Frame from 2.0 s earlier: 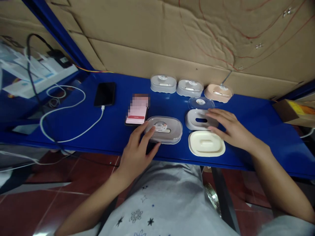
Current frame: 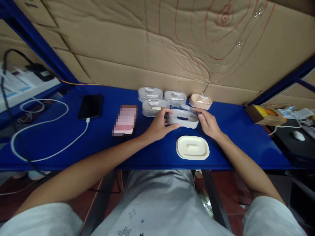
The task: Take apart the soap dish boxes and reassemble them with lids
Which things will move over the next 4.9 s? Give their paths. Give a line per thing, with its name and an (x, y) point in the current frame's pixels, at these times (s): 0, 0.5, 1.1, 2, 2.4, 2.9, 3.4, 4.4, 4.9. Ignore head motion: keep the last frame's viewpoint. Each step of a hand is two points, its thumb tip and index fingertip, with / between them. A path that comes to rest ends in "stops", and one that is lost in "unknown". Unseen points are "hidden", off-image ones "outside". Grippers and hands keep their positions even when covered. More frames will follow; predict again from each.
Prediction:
clear soap dish lid: (183, 108) (179, 114) (180, 116) (181, 117) (181, 117) (199, 104) (193, 108) (184, 116) (181, 118)
gray slotted soap dish tray: (183, 119) (178, 119) (179, 120) (180, 121) (180, 120) (198, 108) (192, 111) (183, 119) (181, 121)
cream soap dish base: (192, 147) (192, 147) (192, 147) (192, 147) (192, 147) (192, 147) (182, 122) stops
left hand: (179, 126)/(173, 115) (176, 123)/(170, 104) (177, 126)/(173, 106) (178, 127)/(174, 107) (178, 123)/(173, 109) (184, 141)/(180, 113) (180, 128)/(175, 113) (173, 114)/(176, 108) (177, 120)/(176, 113)
right hand: (198, 116)/(191, 110) (187, 130)/(185, 117) (187, 133)/(188, 120) (184, 137)/(186, 118) (183, 138)/(185, 116) (200, 124)/(202, 105) (197, 128)/(198, 108) (185, 140)/(189, 111) (188, 131)/(184, 113)

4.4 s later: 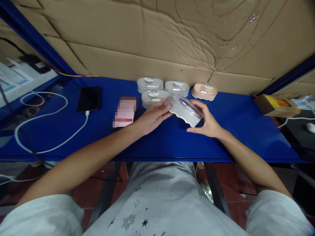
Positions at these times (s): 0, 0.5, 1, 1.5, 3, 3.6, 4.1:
gray soap dish box with clear lid: (154, 98) (154, 98) (154, 98) (162, 100) (182, 103) (180, 88) (180, 88)
gray soap dish box with clear lid: (177, 87) (177, 87) (177, 87) (177, 87) (177, 87) (181, 87) (157, 87)
clear soap dish lid: (186, 107) (183, 109) (187, 104) (189, 102) (216, 102) (207, 102) (199, 99)
gray slotted soap dish tray: (185, 110) (183, 112) (187, 107) (188, 105) (216, 106) (206, 105) (198, 103)
cream soap dish base: (183, 116) (183, 114) (187, 109) (189, 106) (215, 106) (206, 107) (197, 104)
clear soap dish lid: (150, 83) (150, 83) (150, 83) (150, 83) (172, 117) stops
gray slotted soap dish tray: (150, 86) (150, 86) (150, 86) (150, 86) (172, 121) stops
cream soap dish base: (152, 87) (152, 87) (152, 87) (152, 87) (171, 123) (172, 119) (172, 119)
left hand: (173, 105)/(177, 98) (178, 111)/(177, 105) (172, 113)/(172, 104) (163, 111)/(166, 100) (169, 127)/(174, 120) (163, 92)/(177, 88) (154, 97)/(159, 86)
right hand: (187, 133)/(191, 102) (191, 123)/(186, 104) (193, 120)/(193, 99) (192, 115)/(192, 98) (191, 112)/(186, 100) (203, 104)/(205, 94) (193, 112)/(188, 103)

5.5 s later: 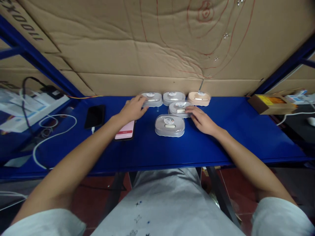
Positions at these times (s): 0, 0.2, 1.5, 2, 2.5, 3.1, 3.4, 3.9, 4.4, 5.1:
clear soap dish lid: (181, 107) (180, 107) (186, 108) (186, 108) (186, 108) (186, 108) (186, 108) (186, 108) (185, 108) (194, 113)
gray slotted soap dish tray: (181, 110) (180, 110) (186, 110) (186, 110) (186, 110) (186, 110) (186, 110) (186, 110) (185, 111) (192, 127)
clear soap dish lid: (170, 123) (170, 123) (155, 106) (160, 111) (157, 111) stops
gray slotted soap dish tray: (170, 127) (170, 127) (161, 123) (159, 130) (160, 131) (158, 123) (157, 120) (157, 124) stops
cream soap dish base: (170, 127) (170, 127) (161, 124) (159, 131) (161, 131) (161, 129) (164, 132) (158, 148) stops
left hand: (147, 106)/(148, 100) (161, 118)/(162, 108) (157, 115)/(154, 105) (158, 115)/(158, 109) (159, 143)/(167, 122) (159, 131)/(162, 121) (159, 130)/(161, 121) (160, 135)/(161, 121) (160, 140)/(164, 124) (159, 138)/(163, 125)
right hand: (191, 115)/(184, 113) (190, 117)/(183, 113) (170, 135)/(165, 127) (170, 137)/(163, 136) (170, 140)/(161, 135) (173, 136)/(165, 128) (175, 135)/(167, 131) (172, 156)/(163, 158) (180, 124)/(174, 118) (194, 123)/(189, 112)

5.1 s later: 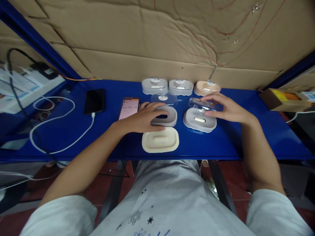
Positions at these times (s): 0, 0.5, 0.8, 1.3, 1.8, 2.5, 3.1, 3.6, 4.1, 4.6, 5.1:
clear soap dish lid: (205, 104) (195, 101) stops
gray slotted soap dish tray: (200, 119) (200, 119) (199, 120) (205, 119) (199, 112) (198, 118) (198, 118) (198, 118) (198, 119) (184, 122) (176, 126)
cream soap dish base: (200, 120) (200, 120) (199, 122) (205, 134) (205, 134) (207, 142) (205, 147) (195, 147) (192, 147) (171, 131) (174, 128)
left hand: (164, 129)/(168, 116) (164, 129)/(168, 115) (164, 129)/(168, 115) (165, 129)/(168, 115) (165, 129)/(168, 115) (166, 126)/(170, 112) (171, 183)/(175, 149) (175, 139)/(195, 136) (189, 144)/(191, 134) (166, 127)/(177, 119) (158, 125)/(173, 118)
right hand: (203, 115)/(198, 103) (198, 104)/(192, 102) (193, 123)/(197, 119) (208, 126)/(200, 122) (195, 122)/(192, 115) (205, 137)/(204, 134) (205, 159)/(200, 148) (203, 152)/(195, 141) (197, 129)/(196, 121) (188, 140)/(183, 122) (177, 147)/(171, 130)

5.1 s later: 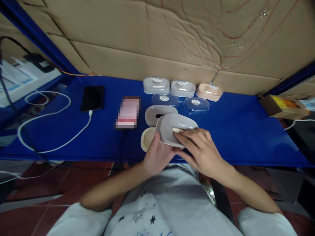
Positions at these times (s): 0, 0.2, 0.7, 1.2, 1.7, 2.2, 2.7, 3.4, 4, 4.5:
clear soap dish lid: (196, 105) (196, 105) (195, 116) (184, 129) (184, 132) (179, 129) (198, 108) stops
gray slotted soap dish tray: (178, 130) (177, 129) (180, 133) (179, 133) (179, 134) (177, 133) (197, 111) stops
cream soap dish base: (177, 132) (176, 131) (180, 133) (179, 134) (179, 134) (177, 133) (197, 112) stops
gray slotted soap dish tray: (160, 115) (160, 115) (160, 115) (160, 115) (160, 115) (160, 115) (160, 115) (159, 116) (158, 128) (156, 126)
cream soap dish base: (149, 140) (149, 140) (149, 140) (149, 140) (149, 140) (149, 140) (149, 140) (158, 141) (156, 136) (156, 127)
left hand: (159, 128)/(175, 121) (161, 127)/(173, 119) (162, 127)/(172, 116) (166, 129)/(179, 119) (168, 133)/(180, 122) (163, 128)/(181, 122) (190, 177)/(201, 155) (158, 156)/(152, 127) (157, 141)/(141, 115) (147, 125)/(150, 120)
right hand: (177, 151)/(172, 134) (183, 148)/(174, 131) (194, 124)/(193, 109) (189, 150)/(184, 117) (182, 154)/(185, 121) (179, 154)/(181, 118) (194, 126)/(199, 100) (175, 130)/(166, 120) (171, 143)/(164, 134) (168, 142)/(161, 131)

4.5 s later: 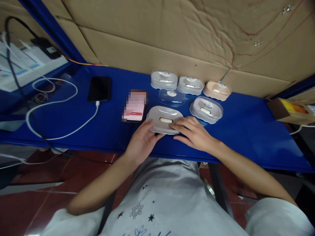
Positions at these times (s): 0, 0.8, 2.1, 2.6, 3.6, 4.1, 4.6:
clear soap dish lid: (172, 97) (174, 102) (187, 112) (173, 121) (172, 121) (170, 105) (176, 103)
gray slotted soap dish tray: (165, 121) (160, 123) (170, 123) (171, 124) (170, 125) (171, 108) (176, 106)
cream soap dish base: (165, 122) (161, 123) (170, 124) (171, 125) (171, 125) (171, 109) (176, 107)
left hand: (155, 119)/(157, 115) (142, 117)/(147, 114) (155, 120)/(155, 117) (155, 120)/(160, 114) (155, 121)/(157, 113) (155, 123)/(156, 110) (159, 127)/(161, 115)
right hand: (175, 138)/(168, 126) (177, 119)/(171, 107) (183, 132)/(185, 106) (172, 142)/(170, 118) (171, 144)/(169, 118) (172, 119)/(165, 102) (196, 112)/(196, 95)

